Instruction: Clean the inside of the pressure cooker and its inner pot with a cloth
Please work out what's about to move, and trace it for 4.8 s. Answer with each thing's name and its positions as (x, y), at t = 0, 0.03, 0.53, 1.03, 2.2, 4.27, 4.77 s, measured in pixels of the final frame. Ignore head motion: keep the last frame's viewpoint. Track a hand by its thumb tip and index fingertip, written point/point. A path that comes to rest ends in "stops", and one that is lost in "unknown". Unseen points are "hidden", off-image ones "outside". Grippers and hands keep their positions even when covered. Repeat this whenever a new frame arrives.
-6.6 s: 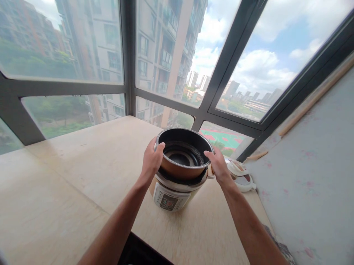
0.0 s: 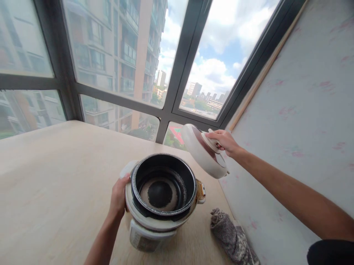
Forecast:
white and gold pressure cooker body: (158, 220) (158, 220) (152, 225) (153, 229) hidden hidden (158, 235)
white and maroon pressure cooker lid: (205, 150) (204, 151) (178, 181) (167, 183) (162, 185) (165, 186) (163, 183)
right hand: (204, 135)/(212, 138) (203, 135)/(211, 138) (175, 158)/(184, 155) (164, 164)/(173, 160) (162, 162)/(164, 158) (186, 183)/(184, 165) (203, 190)/(196, 179)

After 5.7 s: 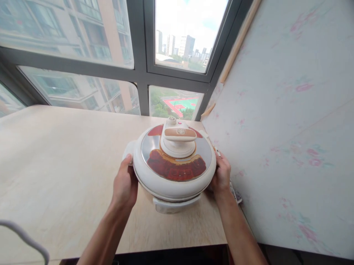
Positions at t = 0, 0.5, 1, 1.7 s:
white and gold pressure cooker body: (175, 202) (198, 196) (205, 196) (212, 191)
white and maroon pressure cooker lid: (175, 157) (202, 155) (209, 155) (218, 151)
left hand: (132, 154)/(141, 151) (163, 147)/(169, 147) (168, 151)/(175, 153) (178, 147)/(184, 144)
right hand: (213, 151)/(210, 148) (243, 158)/(232, 152) (248, 158)/(231, 151) (256, 156)/(243, 151)

